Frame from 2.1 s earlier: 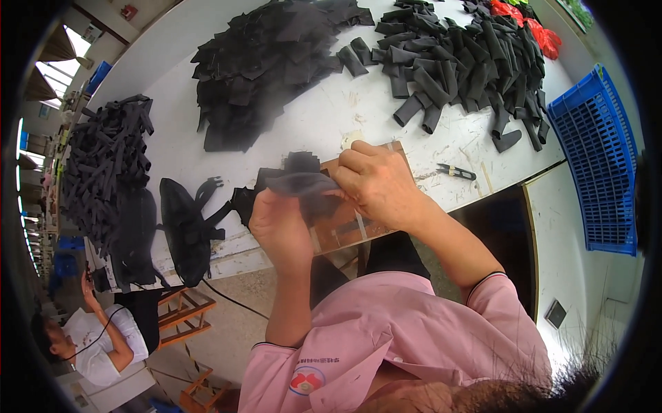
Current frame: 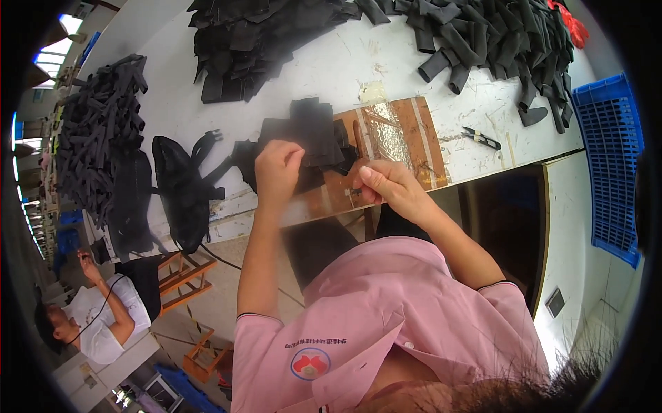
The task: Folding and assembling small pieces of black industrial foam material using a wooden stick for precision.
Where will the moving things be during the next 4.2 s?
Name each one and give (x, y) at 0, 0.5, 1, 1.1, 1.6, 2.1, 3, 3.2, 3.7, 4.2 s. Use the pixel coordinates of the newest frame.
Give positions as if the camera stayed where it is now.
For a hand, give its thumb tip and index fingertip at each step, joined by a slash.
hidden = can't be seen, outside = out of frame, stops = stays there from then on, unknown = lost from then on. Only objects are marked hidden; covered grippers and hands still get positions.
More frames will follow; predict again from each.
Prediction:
black foam sleeve: hidden hidden (331, 184) (338, 181) (343, 186) (336, 186) (356, 187) (370, 201) (358, 155) (351, 135)
left hand: (302, 154)/(300, 154) (293, 143)/(292, 138) (314, 184)/(322, 174) (310, 190)/(318, 177) (323, 190)/(328, 188) (340, 200)/(335, 194) (340, 189)/(329, 173) (368, 226)/(364, 191) (339, 164)/(329, 145) (336, 141)/(348, 121)
right hand: (367, 166)/(364, 189) (359, 176)/(359, 197) (343, 192)/(341, 171) (350, 193)/(347, 175) (361, 200)/(358, 185) (351, 200)/(350, 187) (363, 174)/(365, 185) (380, 183)/(369, 187) (364, 150)/(374, 156) (359, 123)/(367, 144)

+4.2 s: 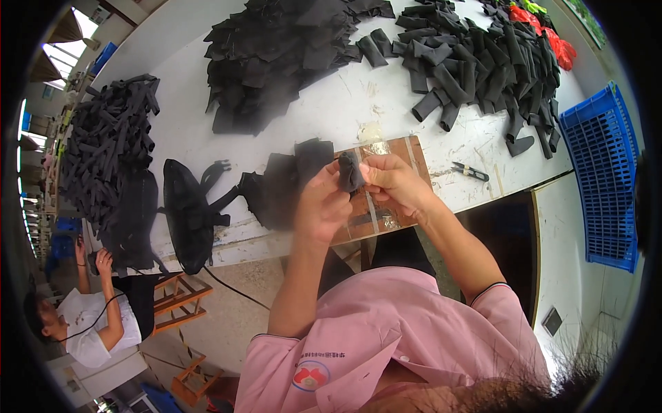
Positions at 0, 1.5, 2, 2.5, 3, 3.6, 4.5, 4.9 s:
black foam sleeve: (350, 172) (361, 172) (339, 182) hidden hidden hidden hidden hidden
black foam sleeve: hidden hidden hidden hidden (340, 210) (347, 225) (336, 208) (348, 226)
left hand: (337, 177)/(348, 159) (353, 170)/(356, 153) (313, 166)/(322, 158) (316, 193)/(316, 180) (331, 210)/(329, 206) (335, 228)/(336, 223) (319, 212)/(318, 202) (337, 230)/(331, 211)
right hand: (357, 161)/(363, 180) (357, 185)/(368, 180) (353, 195)/(369, 189) (404, 148)/(388, 174) (341, 230)/(351, 203) (350, 227)/(353, 221) (341, 216)/(338, 219) (357, 215)/(356, 222)

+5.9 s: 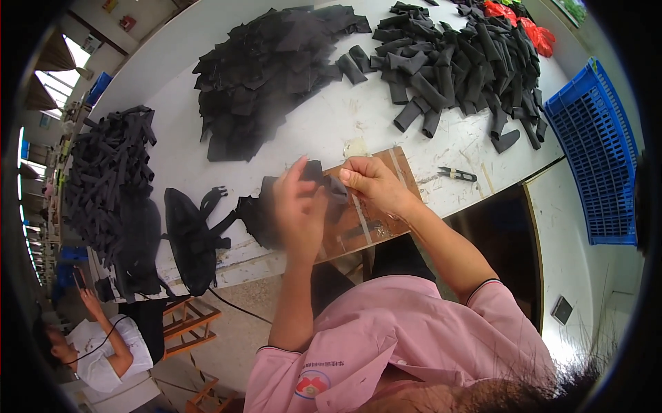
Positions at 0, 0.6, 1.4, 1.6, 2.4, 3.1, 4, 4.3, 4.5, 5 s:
black foam sleeve: hidden hidden hidden hidden hidden (331, 222) (338, 216) (350, 235) (344, 227) (326, 185)
left hand: (324, 187)/(308, 165) (342, 189)/(340, 174) (289, 195)/(299, 185) (291, 195)/(300, 185) (315, 211)/(314, 203) (330, 228)/(327, 225) (329, 221)/(326, 210) (336, 239)/(336, 214) (348, 234)/(336, 212) (301, 175)/(315, 155)
right hand: (340, 171)/(340, 187) (343, 197)/(355, 192) (342, 205)/(363, 199) (336, 209)/(356, 205) (368, 201)/(365, 225) (334, 237)/(340, 222) (349, 217)/(350, 224) (354, 216)/(353, 225) (357, 212)/(354, 220) (337, 159)/(344, 182)

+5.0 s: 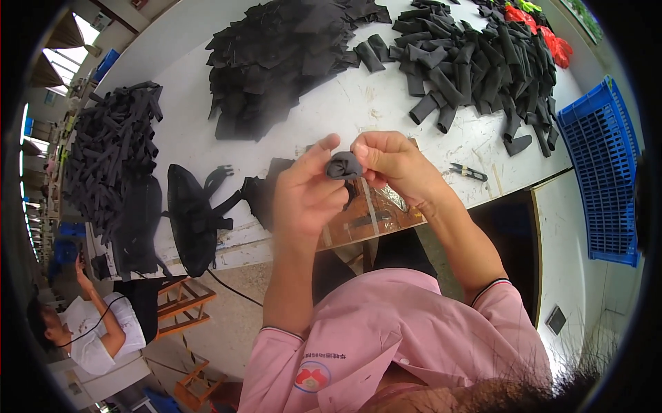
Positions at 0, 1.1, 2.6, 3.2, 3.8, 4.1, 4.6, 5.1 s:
wooden stick: hidden hidden (390, 197) (350, 172) (350, 177) (347, 175) stops
black foam sleeve: (343, 166) (317, 168) hidden hidden hidden hidden hidden hidden
black foam sleeve: hidden hidden hidden (344, 203) (340, 203) (341, 203) (343, 218) (337, 212)
left hand: (318, 153)/(334, 134) (319, 175)/(322, 164) (337, 194)/(333, 185) (331, 204)/(333, 199) (336, 214)/(334, 213) (325, 211)/(326, 213) (326, 217)/(315, 193) (322, 218)/(314, 197)
right hand: (358, 140)/(362, 164) (344, 190)/(365, 175) (398, 150)/(383, 173) (340, 225)/(352, 200) (353, 221)/(352, 213) (349, 220)/(351, 212) (347, 207)/(349, 202) (343, 204)/(345, 212)

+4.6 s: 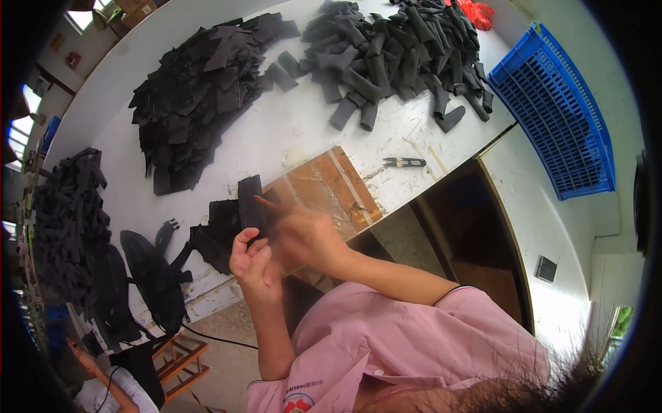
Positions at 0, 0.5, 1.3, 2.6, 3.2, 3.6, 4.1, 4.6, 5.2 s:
wooden stick: (271, 204) (272, 208) hidden hidden hidden hidden hidden (277, 204) (287, 203)
black foam sleeve: (283, 248) (276, 243) (253, 221) (261, 208) (277, 207) (263, 214) hidden hidden hidden
black foam sleeve: hidden hidden hidden hidden hidden hidden (249, 197) (274, 226) (292, 240)
left hand: (266, 251)/(251, 231) (263, 253)/(251, 234) (229, 214)/(230, 195) (258, 210)/(258, 201) (253, 206)/(251, 190) (223, 216)/(230, 209) (260, 227)/(255, 213) (266, 232)/(264, 229) (286, 242)/(278, 233)
right hand: (284, 236)/(284, 230) (278, 235)/(283, 241) (251, 181)/(269, 199) (286, 216)/(299, 208) (287, 214)/(302, 206) (283, 219)/(303, 209) (329, 127)/(312, 154) (286, 240)/(287, 232) (295, 235)/(295, 236)

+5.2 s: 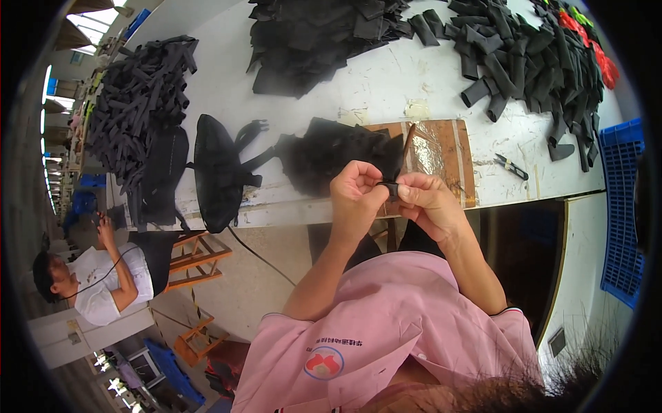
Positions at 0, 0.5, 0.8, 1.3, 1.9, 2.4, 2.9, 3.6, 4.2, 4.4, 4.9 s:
black foam sleeve: (390, 188) (408, 195) (404, 155) (397, 149) (381, 137) (378, 138) (402, 142) (404, 149) (383, 146) hidden hidden
left hand: (387, 186)/(383, 174) (403, 202)/(403, 166) (401, 174)/(399, 159) (378, 141)/(396, 103) (367, 130)/(380, 118) (382, 146)/(383, 131) (424, 144)/(415, 137) (401, 136)/(407, 125) (362, 134)/(367, 125) (354, 154)/(356, 140) (338, 144)/(338, 142)
right hand: (400, 183)/(399, 185) (423, 175)/(418, 179) (417, 160)/(419, 160) (420, 109)/(414, 135) (398, 121)/(399, 141) (399, 153)/(413, 140) (403, 158)/(409, 157) (403, 159)/(414, 160) (397, 156)/(412, 162) (485, 42)/(458, 60) (406, 177)/(401, 199)

